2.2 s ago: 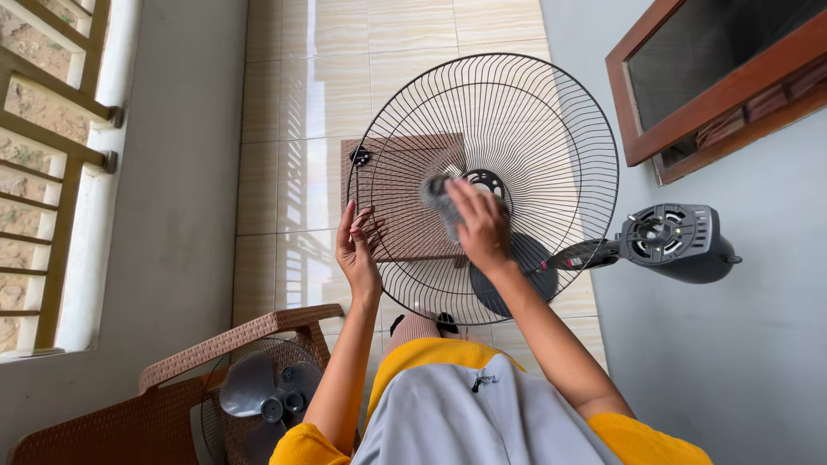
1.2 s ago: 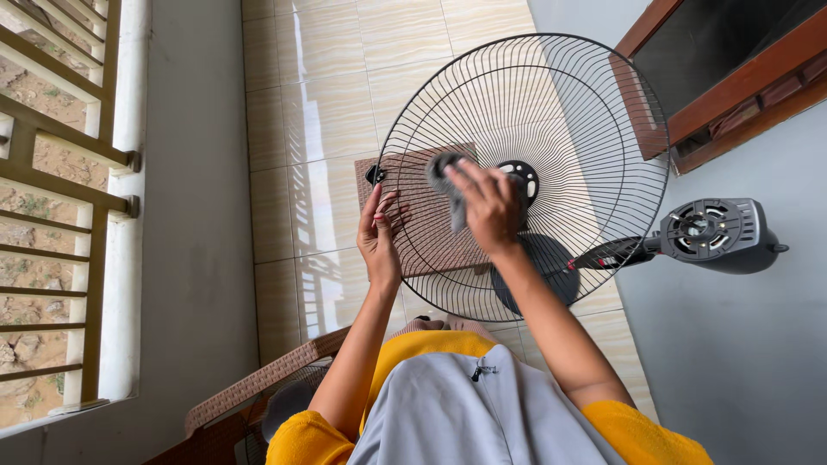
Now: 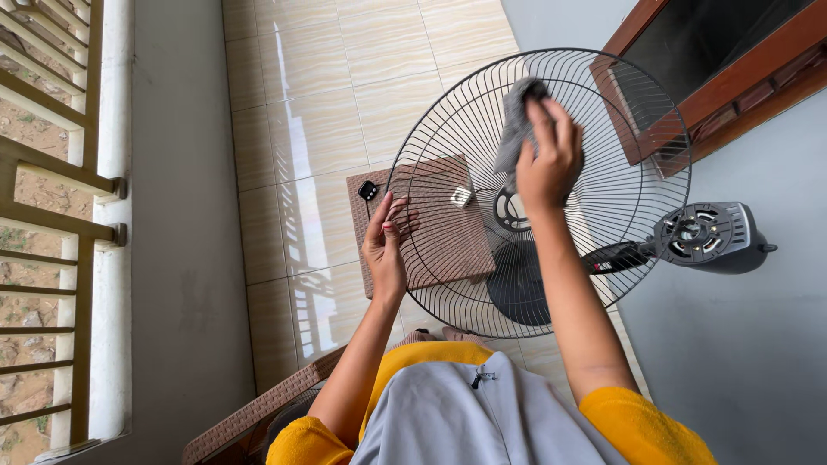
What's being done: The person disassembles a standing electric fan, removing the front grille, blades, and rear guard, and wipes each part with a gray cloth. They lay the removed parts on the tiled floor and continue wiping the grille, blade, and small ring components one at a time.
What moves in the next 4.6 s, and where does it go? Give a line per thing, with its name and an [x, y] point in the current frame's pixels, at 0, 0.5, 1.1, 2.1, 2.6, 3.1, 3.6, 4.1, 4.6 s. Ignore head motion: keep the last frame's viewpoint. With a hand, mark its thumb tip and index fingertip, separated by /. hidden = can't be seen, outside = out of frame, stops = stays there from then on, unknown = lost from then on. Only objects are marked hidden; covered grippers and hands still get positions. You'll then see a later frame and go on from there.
black wire fan guard: [530, 196] [526, 168] [515, 165] [506, 172] [509, 196] [505, 211] [496, 215] [487, 219] [473, 218]
gray cloth: [519, 119] [458, 185] [445, 189] [441, 181] [463, 132] [459, 121] [478, 124] [556, 136] [470, 174]
left hand: [388, 220]/[388, 195] [382, 203]/[381, 177] [377, 204]/[374, 178] [373, 216]/[370, 191] [383, 220]/[383, 196] [390, 229]/[392, 206] [392, 230]/[394, 213] [387, 245]/[382, 220] [439, 224]/[415, 164]
right hand: [530, 136]/[531, 100] [480, 190]/[456, 175] [457, 206]/[445, 181] [461, 183]/[443, 168] [471, 143]/[475, 113] [481, 121]/[460, 100] [478, 139]/[478, 114] [571, 128]/[585, 107] [478, 165]/[472, 155]

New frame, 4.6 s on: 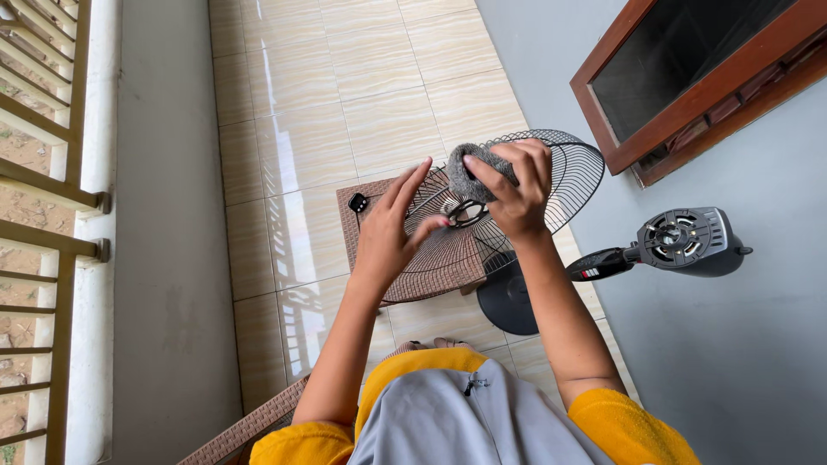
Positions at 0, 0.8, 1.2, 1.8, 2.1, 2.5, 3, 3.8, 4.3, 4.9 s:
black wire fan guard: [478, 214] [483, 222] [481, 224] [477, 221] [467, 216] [477, 216] [462, 227] [460, 233] [452, 228] [441, 223]
gray cloth: [474, 172] [485, 149] [518, 150] [466, 155] [529, 153] [526, 162] [463, 175] [469, 164] [478, 165] [527, 177]
left hand: [446, 221]/[422, 162] [396, 206]/[392, 177] [386, 211]/[384, 184] [391, 211]/[385, 182] [376, 216]/[370, 187] [396, 232]/[376, 186] [402, 193]/[398, 169] [361, 198]/[364, 180] [354, 202]/[356, 183] [338, 214]/[339, 195]
right hand: [481, 164]/[477, 153] [471, 167]/[485, 132] [541, 149]/[532, 120] [480, 156]/[462, 138] [539, 143]/[550, 118] [546, 165]/[528, 141] [474, 167]/[459, 157] [490, 161]/[470, 138] [487, 161]/[485, 131] [545, 164]/[553, 141]

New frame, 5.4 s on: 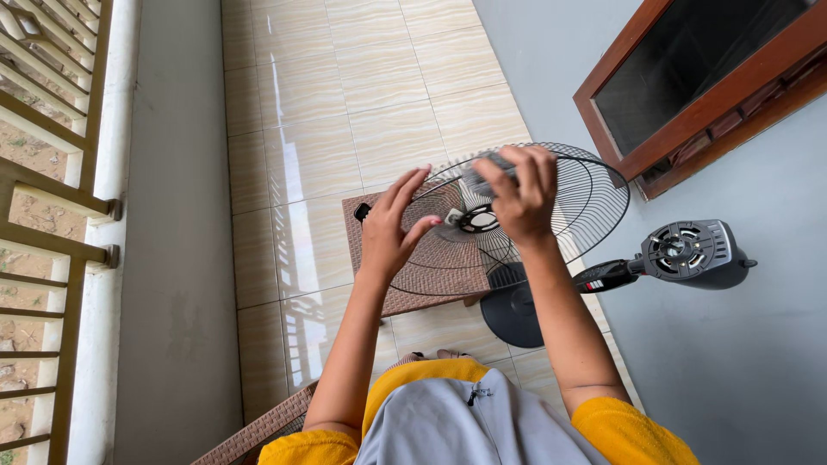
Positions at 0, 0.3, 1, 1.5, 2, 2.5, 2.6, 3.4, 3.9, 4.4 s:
black wire fan guard: [491, 218] [484, 231] [474, 240] [451, 227] [468, 232] [460, 224] [468, 225] [457, 235] [476, 242] [454, 235]
gray cloth: [487, 174] [476, 177] [456, 183] [540, 189] [491, 172] [541, 187] [537, 186] [528, 190] [469, 180] [537, 197]
left hand: [438, 216]/[419, 170] [411, 195]/[413, 174] [394, 208]/[396, 189] [360, 204]/[364, 186] [370, 208]/[374, 189] [362, 214]/[361, 193] [374, 219]/[359, 189] [382, 195]/[386, 179] [394, 197]/[400, 179] [370, 196]/[376, 180]
right hand: [500, 162]/[482, 157] [500, 170]/[472, 158] [470, 184]/[447, 164] [552, 171]/[564, 144] [506, 167]/[493, 143] [565, 181]/[565, 155] [561, 184]/[553, 157] [545, 181]/[541, 151] [481, 178]/[462, 155] [548, 184]/[561, 157]

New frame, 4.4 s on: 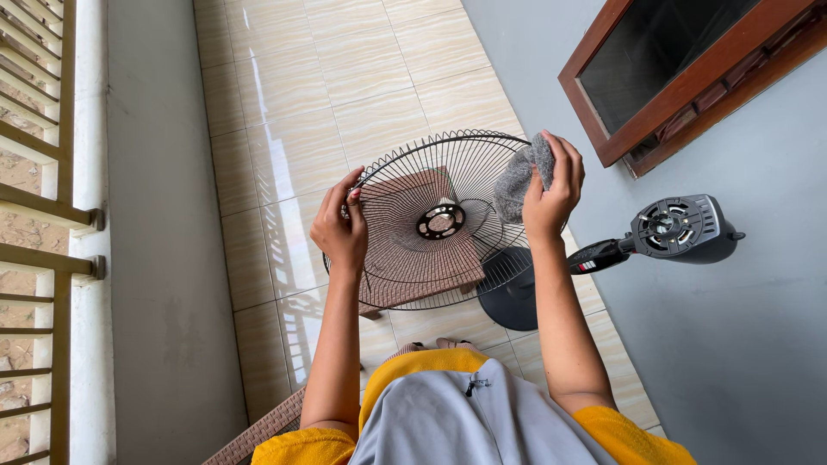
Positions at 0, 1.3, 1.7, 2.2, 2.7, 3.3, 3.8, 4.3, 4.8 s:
black wire fan guard: [441, 221] [472, 210] [444, 227] [450, 223] [441, 225] [451, 216] [399, 199] [409, 203] [435, 187]
gray cloth: [522, 177] [477, 175] [493, 182] [469, 176] [519, 189] [466, 218] [483, 239] [429, 219] [423, 202]
left hand: [353, 186]/[358, 169] [424, 185]/[409, 153] [377, 176]/[388, 163] [366, 184]/[378, 164] [364, 181]/[376, 165] [410, 173]/[376, 180] [384, 192]/[373, 172] [355, 204]/[356, 183] [375, 203]/[379, 183]
right hand: [533, 163]/[544, 134] [497, 174]/[474, 154] [515, 180]/[503, 151] [483, 163]/[472, 137] [528, 175]/[533, 151] [466, 203]/[462, 196] [505, 212]/[520, 203] [434, 215]/[436, 199] [435, 204]/[440, 179]

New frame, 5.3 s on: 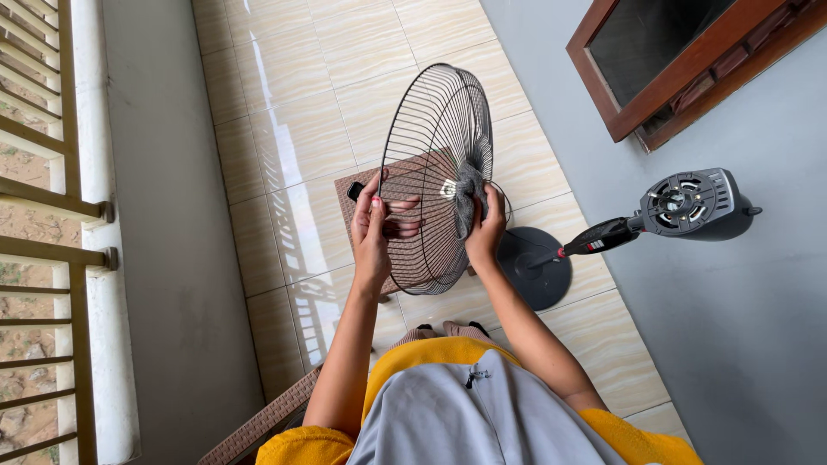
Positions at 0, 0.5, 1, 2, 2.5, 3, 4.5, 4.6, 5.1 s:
black wire fan guard: [437, 178] [438, 203] [426, 217] [434, 207] [452, 204] [447, 203] [410, 234] [419, 232] [439, 223]
gray cloth: [469, 198] [418, 168] [465, 213] [474, 211] [508, 141] [488, 197] [504, 200] [481, 200] [514, 163]
left hand: [375, 198]/[382, 174] [389, 212]/[397, 188] [366, 221]/[381, 201] [374, 213]/[390, 193] [397, 211]/[413, 192] [378, 208]/[394, 192] [362, 227]/[375, 224] [384, 223]/[398, 215] [413, 203]/[431, 194]
right hand: [478, 196]/[483, 181] [431, 165]/[433, 145] [476, 215]/[483, 199] [479, 206]/[491, 193] [509, 142]/[527, 126] [491, 203]/[507, 184] [502, 162]/[502, 168] [474, 165]/[491, 170] [534, 130]/[547, 135]

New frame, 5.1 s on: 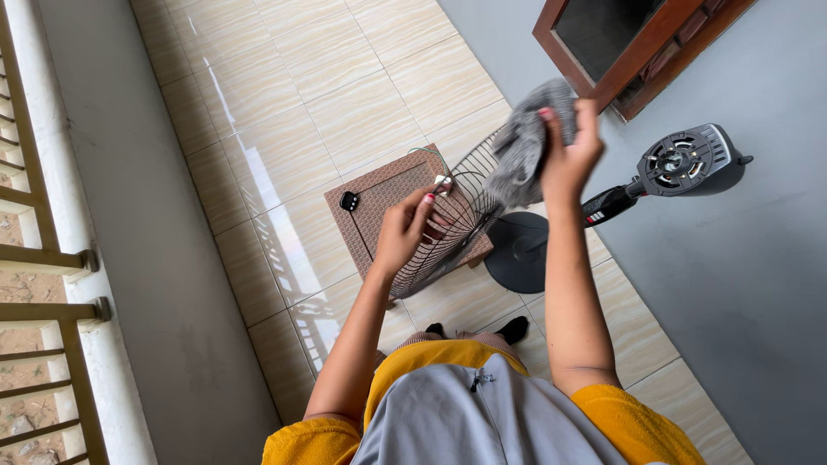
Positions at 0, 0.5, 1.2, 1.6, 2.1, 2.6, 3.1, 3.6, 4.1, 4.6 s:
black wire fan guard: [459, 213] [474, 201] [471, 191] [471, 185] [465, 189] [466, 206] [460, 213] [454, 234] stops
gray cloth: [527, 142] [476, 143] [511, 158] [499, 162] [508, 192] [516, 141] [521, 169] [475, 174] [515, 177] [531, 184]
left hand: [430, 197]/[445, 186] [410, 190]/[421, 168] [394, 195]/[403, 173] [386, 196]/[394, 173] [377, 205]/[387, 183] [384, 214]/[396, 194] [394, 216]/[407, 198] [395, 228]/[409, 218] [385, 234]/[400, 226] [371, 239]/[385, 233]
right hand: [545, 106]/[557, 110] [482, 154]/[500, 124] [514, 158]/[530, 143] [497, 165]/[521, 145] [515, 185]/[531, 171] [518, 150]/[539, 130] [522, 175]/[538, 161] [476, 182]/[481, 158] [509, 165]/[523, 148] [524, 152]/[532, 157]

